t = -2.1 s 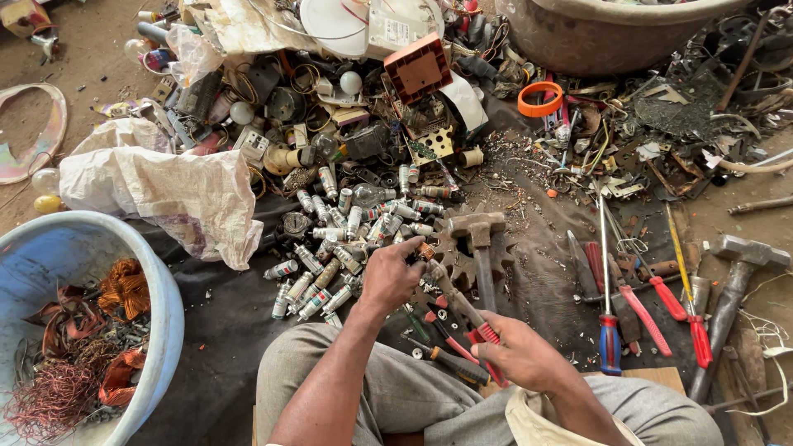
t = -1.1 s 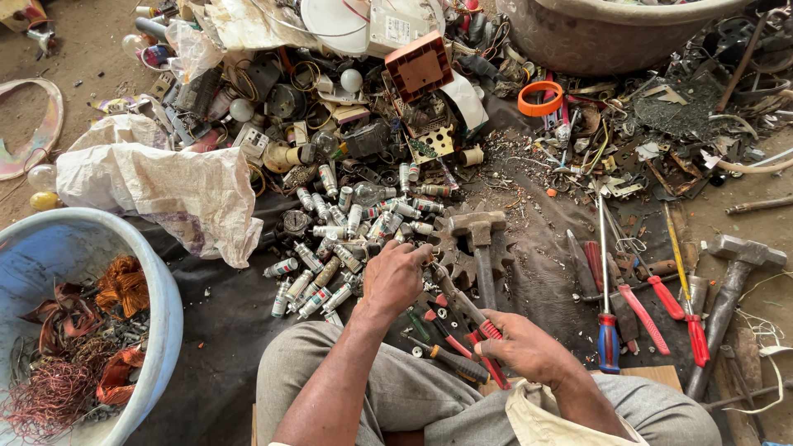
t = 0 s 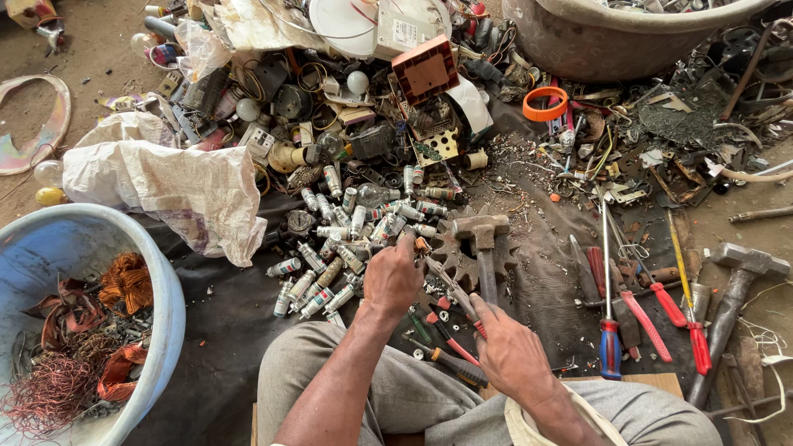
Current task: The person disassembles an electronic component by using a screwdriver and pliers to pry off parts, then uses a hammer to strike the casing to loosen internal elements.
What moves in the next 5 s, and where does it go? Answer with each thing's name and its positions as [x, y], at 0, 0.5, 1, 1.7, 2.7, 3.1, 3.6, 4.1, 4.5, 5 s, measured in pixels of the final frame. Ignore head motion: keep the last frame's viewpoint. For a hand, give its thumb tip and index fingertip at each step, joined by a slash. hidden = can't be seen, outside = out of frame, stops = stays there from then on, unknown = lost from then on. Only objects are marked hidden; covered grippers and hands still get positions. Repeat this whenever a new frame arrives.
red-handled pliers: [468, 308] [478, 309] [471, 312] [477, 310] [461, 319] [443, 319] [440, 322] [441, 322] [446, 329] [441, 339]
small copper-wound component: [420, 245] [421, 246] [434, 255] [428, 252] [411, 251] [399, 243] [408, 248] [411, 250] [416, 261] [419, 263]
left hand: [423, 261]/[410, 245] [417, 245]/[407, 239] [425, 253]/[431, 251] [431, 261]/[431, 246] [403, 227]/[416, 243] [381, 218]/[404, 238] [394, 224]/[412, 246] [400, 228]/[412, 254] [422, 241]/[413, 261] [425, 246]/[416, 262]
right hand: [478, 335]/[478, 293] [476, 331]/[480, 290] [471, 335]/[475, 300] [475, 333]/[477, 305] [452, 340]/[451, 310] [446, 348]/[434, 317] [444, 352]/[428, 323] [446, 352]/[426, 326] [452, 355]/[440, 324] [440, 347]/[426, 352]

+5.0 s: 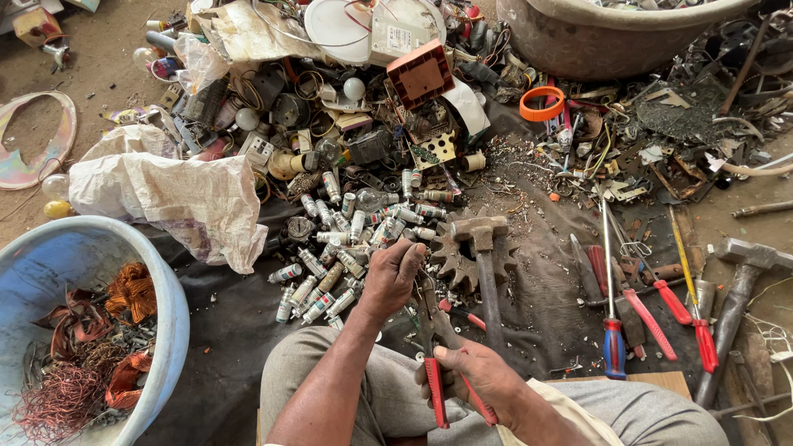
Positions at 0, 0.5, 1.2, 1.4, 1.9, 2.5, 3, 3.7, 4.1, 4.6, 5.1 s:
red-handled pliers: [440, 341] [440, 333] [436, 328] [437, 327] [472, 349] [453, 347] stops
small copper-wound component: [416, 265] [419, 267] [406, 259] [401, 258] [382, 262] [445, 288] [457, 281] [452, 286] [451, 283] [460, 291] [462, 295]
left hand: [422, 248]/[414, 264] [421, 247]/[420, 261] [388, 225]/[409, 248] [380, 223]/[399, 253] [348, 221]/[375, 254] [444, 256]/[453, 243] [462, 289]/[464, 282] [449, 286]/[441, 290] [450, 286]/[441, 288] [440, 292]/[445, 284] [459, 301]/[459, 285]
right hand: [439, 349]/[425, 353] [419, 347]/[431, 370] [425, 340]/[427, 358] [428, 338]/[429, 354] [460, 323]/[462, 337] [451, 296]/[451, 281] [466, 288]/[468, 275] [462, 297]/[453, 294] [469, 287]/[458, 293] [469, 298]/[464, 294] [474, 298]/[467, 292]

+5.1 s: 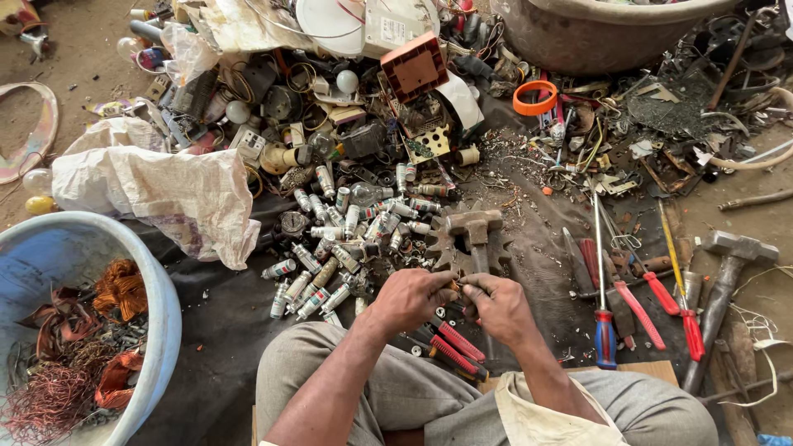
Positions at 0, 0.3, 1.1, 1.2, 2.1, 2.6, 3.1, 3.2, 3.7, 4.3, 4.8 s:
left hand: [452, 293]/[452, 277] [452, 293]/[459, 266] [439, 287]/[447, 237] [437, 288]/[447, 235] [442, 285]/[445, 279] [445, 274]/[445, 281] [440, 271]/[442, 274] [414, 257]/[422, 257] [427, 259]/[430, 261] [440, 264]/[442, 272] [440, 269]/[436, 261]
right hand: [466, 290]/[459, 284] [467, 283]/[466, 278] [467, 280]/[463, 260] [453, 293]/[451, 266] [454, 282]/[446, 275] [455, 282]/[456, 269] [454, 282]/[459, 274] [475, 272]/[477, 278] [459, 271]/[449, 267] [456, 271]/[449, 276] [461, 267]/[460, 270]

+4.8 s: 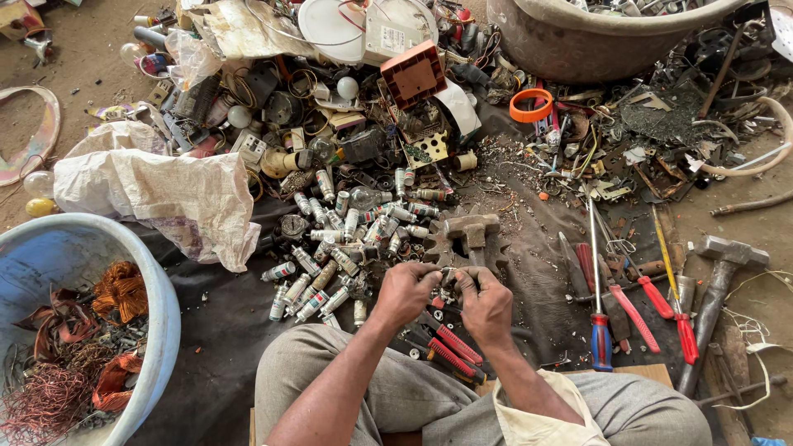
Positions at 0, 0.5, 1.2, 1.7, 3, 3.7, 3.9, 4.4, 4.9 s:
small copper-wound component: [449, 278] [451, 284] [445, 278] [430, 258] [432, 257] stops
rusty hammer with a slim handle: [478, 260] [478, 260] [478, 260] [478, 260] [481, 274] [462, 277] [463, 279] [468, 276] [469, 268]
left hand: [440, 273]/[435, 266] [438, 264]/[430, 253] [436, 275]/[434, 268] [422, 255]/[422, 255] [428, 256]/[424, 260] [425, 255]/[425, 259] [427, 258]/[425, 263] [430, 254]/[426, 262] [431, 253]/[430, 258]
right hand: [459, 272]/[459, 274] [454, 277]/[446, 284] [453, 279]/[452, 279] [496, 265]/[495, 271] [472, 302]/[493, 276] [465, 311]/[482, 282] [464, 312]/[482, 283] [468, 311]/[486, 284] [464, 305]/[487, 272]

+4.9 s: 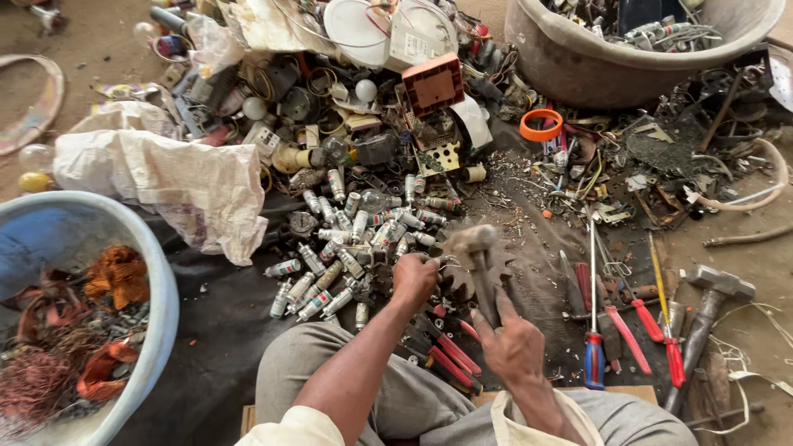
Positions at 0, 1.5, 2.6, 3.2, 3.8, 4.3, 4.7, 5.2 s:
small copper-wound component: [444, 263] [466, 290] [461, 285] [468, 285] [468, 288] [472, 287] [466, 289] [465, 288]
left hand: [438, 260]/[436, 265] [460, 275]/[463, 280] [447, 284]/[447, 286] [466, 280]/[465, 280] [467, 280]/[468, 278] [467, 298]/[467, 300] [454, 291]/[456, 293] [458, 285]/[456, 289]
right hand: [474, 313]/[496, 283] [483, 293]/[474, 294] [478, 290]/[477, 285] [470, 294]/[467, 291] [466, 294]/[458, 296] [475, 285]/[476, 282] [470, 286]/[474, 282] [482, 280]/[482, 275]

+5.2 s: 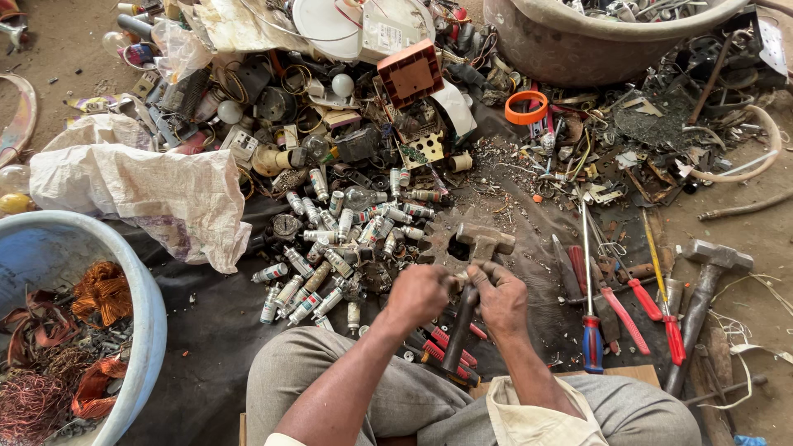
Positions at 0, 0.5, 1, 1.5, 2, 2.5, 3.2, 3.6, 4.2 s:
small copper-wound component: [457, 280] [430, 259] [430, 260] [429, 257] [431, 256] [435, 256] [436, 258] [437, 253] [461, 277]
rusty hammer with a slim handle: [475, 275] [482, 277] [457, 277] [458, 274] [460, 270] [466, 264] [465, 276] [472, 273] [469, 286]
left hand: [449, 278]/[448, 281] [423, 264]/[418, 274] [421, 262]/[419, 272] [422, 265]/[420, 274] [424, 265]/[424, 268] [421, 266]/[421, 267] [423, 262]/[423, 273] [426, 261]/[424, 267] [457, 277]/[459, 270]
right hand: [474, 271]/[474, 266] [473, 287]/[468, 281] [458, 300]/[477, 264] [458, 286]/[473, 267] [460, 300]/[479, 263] [463, 293]/[484, 255] [460, 299]/[481, 259] [464, 303]/[482, 277] [470, 273]/[470, 273]

